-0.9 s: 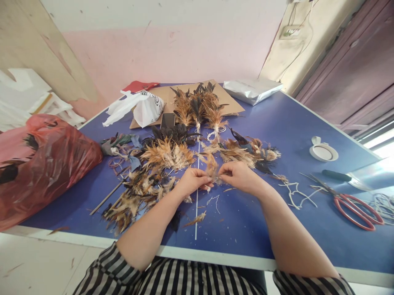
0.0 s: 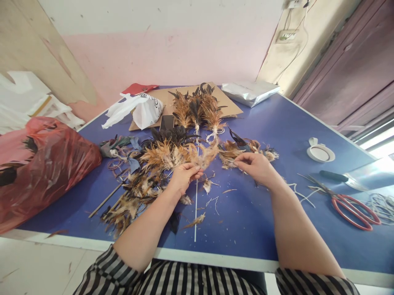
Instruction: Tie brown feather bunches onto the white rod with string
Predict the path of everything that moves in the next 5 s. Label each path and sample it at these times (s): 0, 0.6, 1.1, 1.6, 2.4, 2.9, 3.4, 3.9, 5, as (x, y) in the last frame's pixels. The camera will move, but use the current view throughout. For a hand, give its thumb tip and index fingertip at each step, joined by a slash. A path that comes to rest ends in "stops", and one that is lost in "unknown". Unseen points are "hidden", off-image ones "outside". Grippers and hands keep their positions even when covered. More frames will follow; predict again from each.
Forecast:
small brown feather bunch: (206, 157) (209, 163) (210, 162) (203, 157) (203, 162) (196, 160) (201, 163) (206, 163) (205, 160)
left hand: (201, 168)/(200, 169) (210, 176)/(208, 177) (209, 175)/(206, 176) (202, 168)/(199, 170) (210, 176)/(210, 176) (203, 170)/(205, 170) (207, 174)/(209, 175) (211, 176)/(213, 179) (208, 173)/(209, 176)
right hand: (237, 163)/(235, 165) (218, 175)/(217, 178) (221, 171)/(218, 173) (215, 170)/(213, 172) (210, 172)/(207, 171) (208, 172)/(208, 162) (208, 176)/(208, 160) (210, 174)/(209, 174) (212, 170)/(210, 169)

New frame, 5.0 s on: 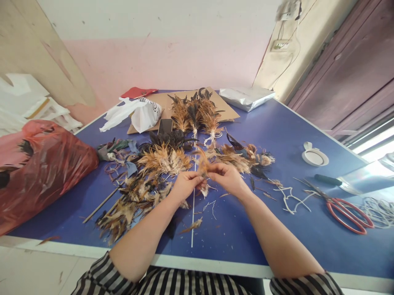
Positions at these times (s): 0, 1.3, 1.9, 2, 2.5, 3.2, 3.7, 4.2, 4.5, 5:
small brown feather bunch: (203, 164) (192, 160) (192, 160) (192, 160) (193, 161) (214, 155) (221, 158) (210, 155) (210, 155) (200, 154)
left hand: (205, 177)/(206, 180) (200, 171)/(202, 172) (199, 171)/(201, 171) (199, 171)/(201, 171) (200, 172)/(203, 172) (222, 166)/(224, 164) (225, 165)/(224, 164) (211, 162)/(213, 161) (211, 163)/(213, 162) (196, 159)/(197, 158)
right hand: (209, 174)/(207, 172) (241, 155)/(243, 156) (239, 167)/(239, 167) (237, 169)/(236, 166) (234, 167)/(233, 165) (233, 165)/(235, 165) (232, 169)/(231, 167) (239, 162)/(239, 152) (222, 168)/(217, 166) (230, 167)/(226, 163)

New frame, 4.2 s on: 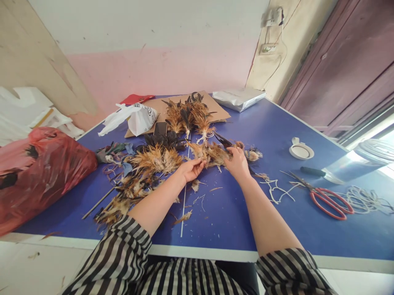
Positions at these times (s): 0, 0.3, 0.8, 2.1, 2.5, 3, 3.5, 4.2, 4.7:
small brown feather bunch: (201, 153) (201, 153) (189, 152) (182, 161) (183, 160) (186, 160) (186, 160) (194, 163) (194, 164)
left hand: (201, 160)/(203, 159) (202, 161)/(203, 160) (186, 157)/(187, 155) (185, 167)/(187, 166) (185, 168)/(187, 165) (189, 170)/(191, 168) (191, 171)/(194, 171) (195, 174)/(195, 179) (197, 175)/(198, 179)
right hand: (227, 159)/(227, 150) (212, 164)/(207, 163) (219, 164)/(216, 160) (193, 172)/(191, 173) (193, 172)/(193, 176) (193, 168)/(191, 169) (192, 169)/(190, 171) (190, 175)/(192, 175) (197, 170)/(197, 172)

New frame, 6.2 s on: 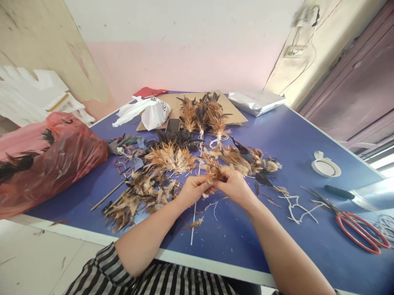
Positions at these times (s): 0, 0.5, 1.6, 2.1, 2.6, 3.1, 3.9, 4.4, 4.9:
small brown feather bunch: (213, 172) (211, 174) (202, 169) (208, 170) (211, 167) (203, 160) (208, 165) (212, 170) (204, 164)
short white string: (215, 204) (215, 204) (215, 204) (215, 204) (215, 204) (215, 204) (213, 207) (217, 188) (225, 174)
left hand: (214, 183)/(215, 190) (214, 184)/(217, 187) (209, 180)/(212, 181) (214, 184)/(217, 188) (211, 181)/(213, 182) (205, 172)/(208, 172) (210, 180)/(213, 180) (212, 184)/(214, 186) (204, 176)/(207, 177)
right hand: (213, 182)/(214, 183) (214, 180)/(211, 181) (211, 181)/(211, 172) (209, 180)/(211, 183) (208, 176)/(207, 175) (219, 196)/(216, 198) (218, 205)/(220, 206) (221, 190)/(220, 192) (238, 173)/(242, 177)

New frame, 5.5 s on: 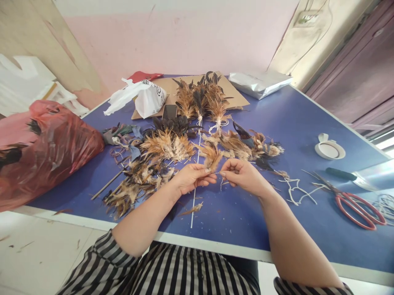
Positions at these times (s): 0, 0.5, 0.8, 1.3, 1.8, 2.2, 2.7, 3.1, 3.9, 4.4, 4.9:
small brown feather bunch: (212, 158) (212, 159) (210, 159) (209, 157) (208, 156) (216, 176) (218, 179) (234, 180) (215, 171) (227, 160) (218, 172)
short white string: (220, 175) (220, 168) (218, 168) (217, 168) (215, 167) hidden hidden hidden hidden hidden hidden
left hand: (211, 172)/(214, 173) (212, 172)/(211, 176) (209, 173)/(211, 174) (208, 172)/(209, 172) (209, 168)/(208, 172) (220, 180)/(214, 188) (217, 182)/(212, 189) (221, 184)/(218, 190) (210, 172)/(212, 175) (214, 169)/(213, 175) (212, 175)/(212, 181)
right hand: (221, 173)/(223, 174) (226, 169)/(224, 171) (222, 168)/(222, 169) (222, 167)/(222, 168) (221, 169)/(220, 170) (214, 173)/(214, 175) (215, 171)/(215, 172) (220, 173)/(221, 175) (214, 176)/(210, 178) (218, 169)/(220, 173) (218, 177)/(214, 179)

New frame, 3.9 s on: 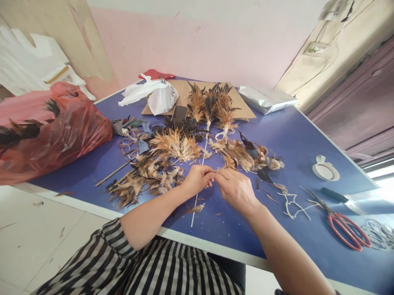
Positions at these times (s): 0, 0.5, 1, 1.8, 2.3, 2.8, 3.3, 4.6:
small brown feather bunch: (220, 175) (235, 166) (223, 176) (223, 174) (226, 178) (223, 176) (220, 174) (217, 175)
left hand: (215, 175)/(217, 179) (222, 173)/(219, 179) (217, 179)/(216, 184) (219, 176)/(219, 179) (220, 183)/(213, 188) (222, 177)/(221, 183) (225, 187)/(220, 185) (221, 183)/(217, 182)
right hand: (220, 180)/(215, 181) (225, 174)/(225, 178) (223, 181)/(219, 182) (224, 182)/(218, 181) (227, 185)/(223, 186) (226, 187)/(225, 190) (226, 184)/(226, 187) (225, 187)/(223, 188)

